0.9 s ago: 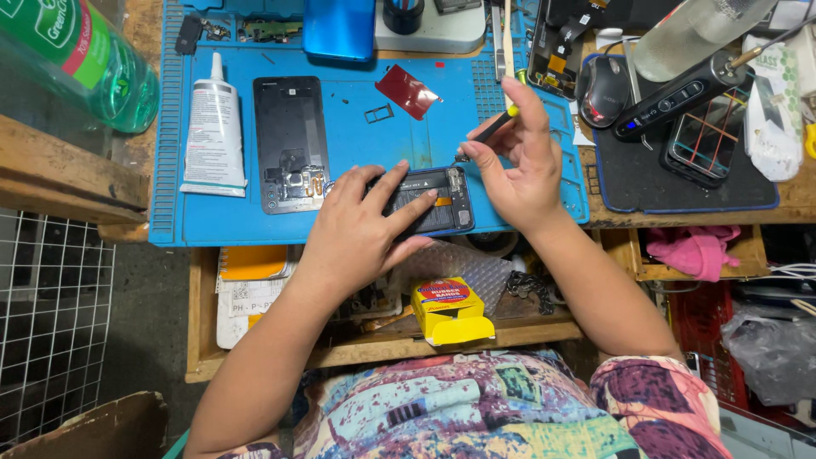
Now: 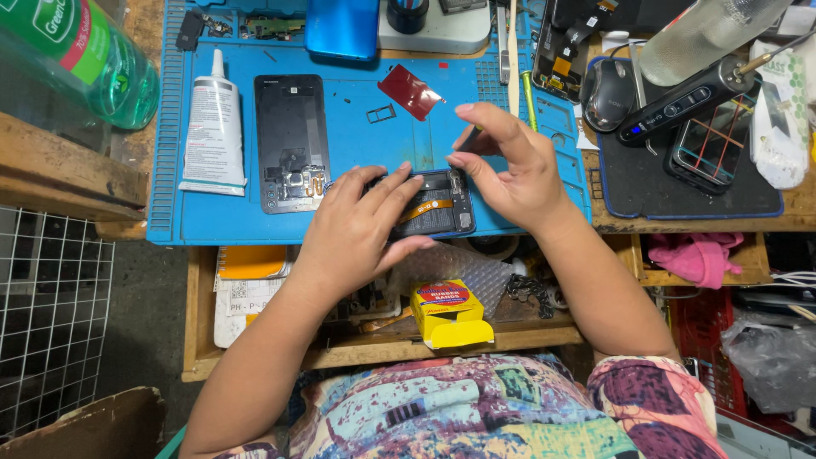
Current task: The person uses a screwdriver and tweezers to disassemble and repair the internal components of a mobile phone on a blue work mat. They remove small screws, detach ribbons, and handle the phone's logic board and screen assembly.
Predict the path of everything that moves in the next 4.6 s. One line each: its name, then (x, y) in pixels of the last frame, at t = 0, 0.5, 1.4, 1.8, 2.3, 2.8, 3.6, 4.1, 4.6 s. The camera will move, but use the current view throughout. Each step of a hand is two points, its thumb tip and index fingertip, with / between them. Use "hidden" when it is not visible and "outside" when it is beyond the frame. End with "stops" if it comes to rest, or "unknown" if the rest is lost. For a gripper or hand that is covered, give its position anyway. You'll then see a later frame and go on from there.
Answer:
black and yellow precision screwdriver: (469, 139) (467, 144) (462, 142) (473, 140) (472, 141) (470, 144) (468, 147) (412, 185) (399, 191)
left hand: (428, 242)/(412, 180) (402, 209)/(408, 169) (407, 174)/(399, 128) (443, 249)/(431, 179) (446, 244)/(435, 176) (444, 247)/(433, 178) (432, 185)/(428, 175) (394, 211)/(386, 200) (383, 222)/(375, 214)
right hand: (452, 156)/(467, 108) (456, 138)/(465, 109) (458, 144)/(455, 106) (465, 136)/(474, 103) (464, 139)/(464, 102) (471, 144)/(471, 108) (462, 155)/(466, 125) (399, 201)/(399, 172) (383, 209)/(378, 174)

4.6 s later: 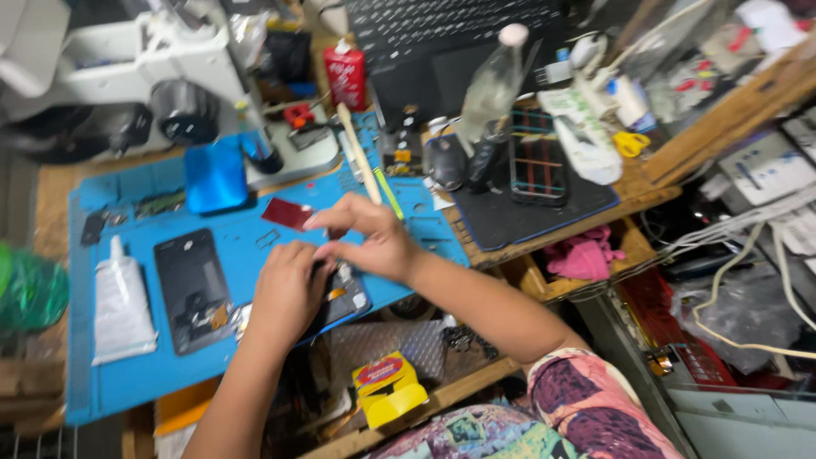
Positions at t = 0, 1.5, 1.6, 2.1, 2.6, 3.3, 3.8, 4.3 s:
black and yellow precision screwdriver: (333, 237) (431, 172) (432, 172) (416, 181) (416, 184) (400, 189) stops
left hand: (330, 268)/(323, 261) (373, 208)/(372, 204) (373, 210)/(373, 206) (368, 213)/(374, 206) (366, 204)/(369, 199) (368, 204)/(378, 192) (382, 211)/(383, 203) (380, 213)/(385, 206)
right hand: (322, 255)/(311, 225) (419, 186)/(444, 134) (420, 186)/(447, 134) (409, 197)/(427, 148) (407, 199)/(420, 152) (397, 189)/(393, 168) stops

